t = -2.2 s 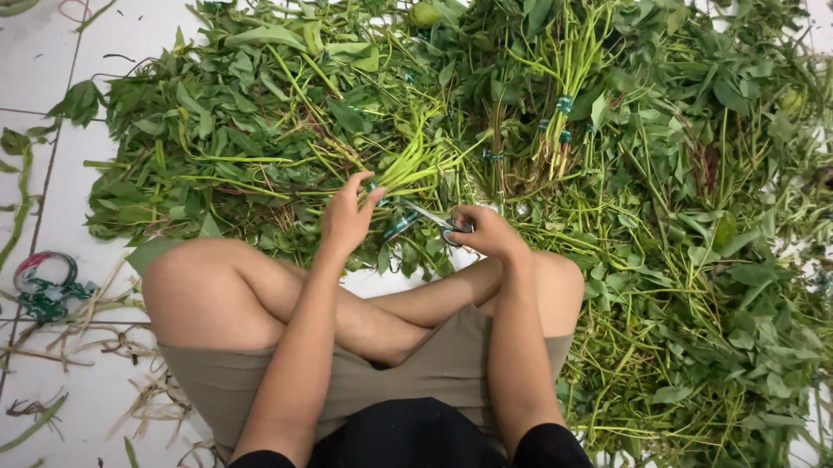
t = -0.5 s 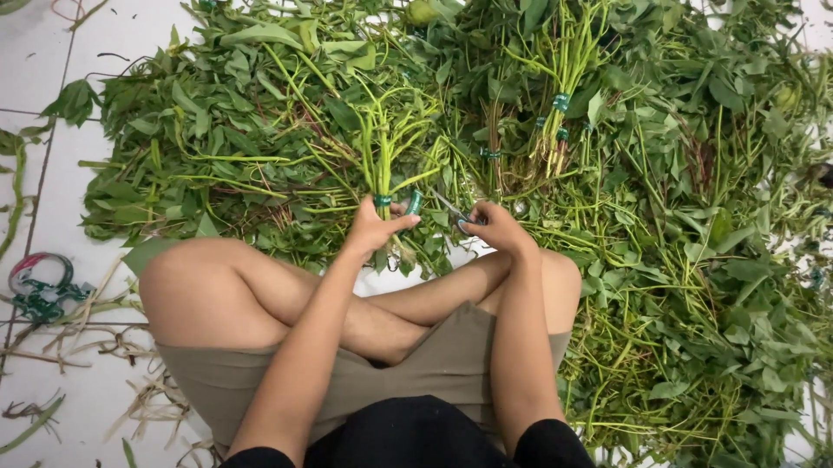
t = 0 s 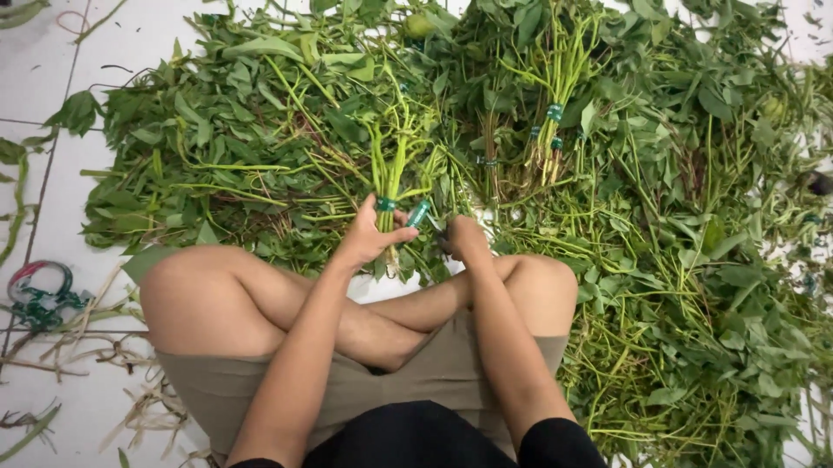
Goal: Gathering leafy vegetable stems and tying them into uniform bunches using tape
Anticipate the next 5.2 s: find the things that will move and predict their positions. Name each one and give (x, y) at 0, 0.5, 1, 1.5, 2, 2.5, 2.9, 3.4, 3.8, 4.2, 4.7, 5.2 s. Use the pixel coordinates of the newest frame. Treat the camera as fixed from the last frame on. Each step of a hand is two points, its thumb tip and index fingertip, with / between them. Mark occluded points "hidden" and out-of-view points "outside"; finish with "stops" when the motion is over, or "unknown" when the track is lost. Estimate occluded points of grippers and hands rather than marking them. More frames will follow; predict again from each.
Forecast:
taped bunch of green stems: (387, 186) (392, 186) (433, 138) outside (589, 85) (574, 93) stops
roll of green tape: (418, 214) (407, 224) (416, 232) (413, 234) (409, 230) (421, 207) (492, 206) (487, 215) stops
handful of loose green stems: hidden hidden hidden hidden hidden hidden hidden hidden (422, 182) (407, 196) stops
left hand: (417, 233)/(390, 203) (424, 230)/(388, 196) (418, 244)/(399, 213) (418, 251)/(413, 222) (416, 240)/(411, 229) (421, 239)/(417, 208) (346, 226)/(341, 207) (388, 233)/(402, 223) (341, 215)/(336, 203) (349, 227)/(340, 209) (353, 226)/(339, 214) (319, 211)/(320, 209)
right hand: (445, 249)/(450, 240) (405, 214)/(415, 212) (418, 162)/(421, 161) outside (554, 115)/(587, 109) (411, 227)/(418, 219) (479, 218)/(489, 218) (409, 225)/(406, 221) (432, 198)/(427, 206) (419, 212)/(422, 217) stops

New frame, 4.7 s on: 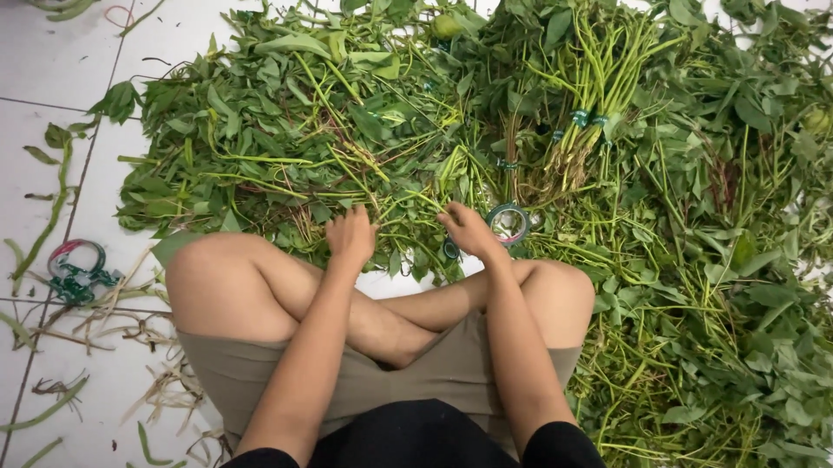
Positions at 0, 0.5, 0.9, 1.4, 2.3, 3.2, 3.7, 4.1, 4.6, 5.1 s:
handful of loose green stems: (427, 202) (430, 201) (443, 192) (406, 201) hidden hidden (421, 199) (428, 203) (424, 200) (472, 173)
left hand: (373, 228)/(360, 215) (342, 212)/(343, 210) (364, 209)/(388, 202) (411, 224)/(412, 229) (417, 207)/(410, 204) (386, 186)/(386, 203) (416, 206)/(409, 218) (420, 210)/(418, 209) (417, 208)/(415, 202) (403, 194)/(396, 195)
right hand: (440, 218)/(442, 220) (439, 218)/(442, 218) (450, 202)/(451, 207) (419, 219)/(423, 232) (530, 188)/(461, 159) (424, 238)/(431, 229) (414, 230)/(423, 227) (418, 217)/(420, 225) (417, 219)/(416, 223) (460, 188)/(457, 190)

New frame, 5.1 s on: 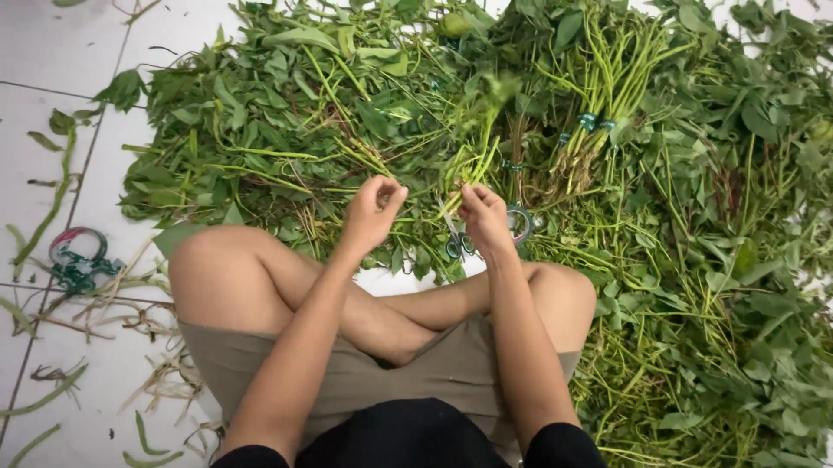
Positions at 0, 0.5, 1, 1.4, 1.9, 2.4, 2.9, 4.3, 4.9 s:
handful of loose green stems: (476, 172) (463, 176) (457, 178) (452, 183) (447, 185) (465, 182) (464, 182) (470, 181) (476, 175)
left hand: (408, 191)/(400, 192) (275, 143)/(267, 147) (290, 138)/(296, 125) (418, 197)/(422, 197) (430, 216)/(436, 204) (333, 209)/(334, 196) (342, 165)/(339, 166) (404, 196)/(408, 191) (338, 189)/(342, 170)
right hand: (465, 186)/(462, 188) (453, 192)/(450, 198) (451, 194)/(446, 202) (447, 193)/(439, 204) (439, 191)/(432, 201) (461, 187)/(454, 199) (457, 188)/(453, 203) (465, 189)/(460, 204) (470, 186)/(465, 200)

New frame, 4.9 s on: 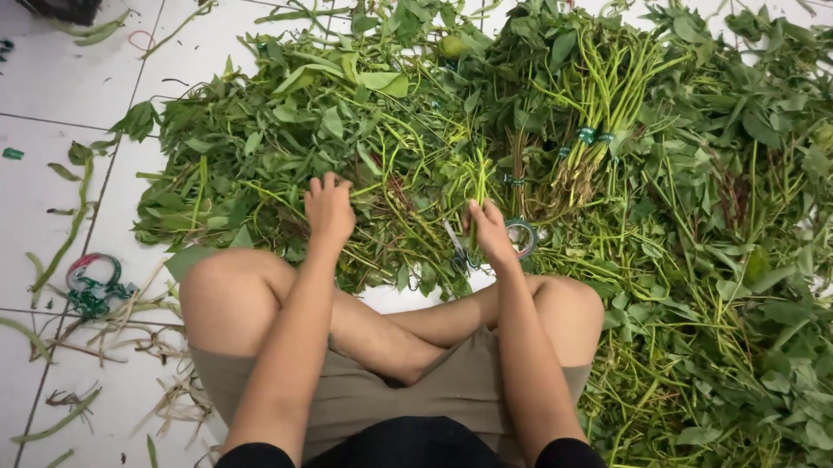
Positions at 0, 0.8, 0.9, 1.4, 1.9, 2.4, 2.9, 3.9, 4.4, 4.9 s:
handful of loose green stems: (479, 190) (477, 188) (475, 188) (468, 190) (463, 191) (436, 192) (396, 235) (491, 195) (497, 193) (466, 197)
long green leafy stem: hidden (373, 171) (373, 159) (315, 137) (326, 131) (404, 176) (344, 146) hidden hidden hidden
thin stem with brownish end: hidden hidden hidden hidden hidden hidden hidden (386, 189) (383, 185) (420, 201)
left hand: (346, 208)/(349, 190) (352, 167)/(359, 159) (354, 163)/(354, 155) (326, 144)/(324, 143) (328, 154)/(341, 147) (417, 189)/(419, 184) (348, 152)/(356, 138) (382, 197)/(370, 199) (367, 207)/(363, 207) (425, 222)/(435, 221)
right hand: (474, 201)/(469, 215) (473, 199)/(469, 210) (473, 201)/(468, 212) (461, 202)/(461, 215) (455, 205)/(456, 214) (409, 242)/(426, 204) (399, 268)/(405, 261) (494, 195)/(486, 211) (510, 194)/(495, 206) (472, 201)/(455, 214)

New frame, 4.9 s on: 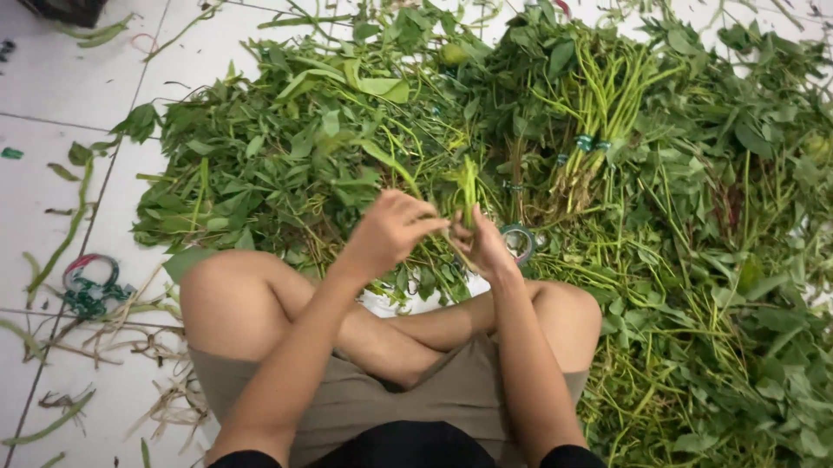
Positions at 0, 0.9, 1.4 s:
handful of loose green stems: (469, 199) (430, 213) (424, 216)
left hand: (428, 222)/(437, 221) (222, 173)/(212, 174) (220, 191)/(202, 187)
right hand: (475, 203)/(457, 215) (428, 229)/(429, 240) (428, 238)/(422, 242)

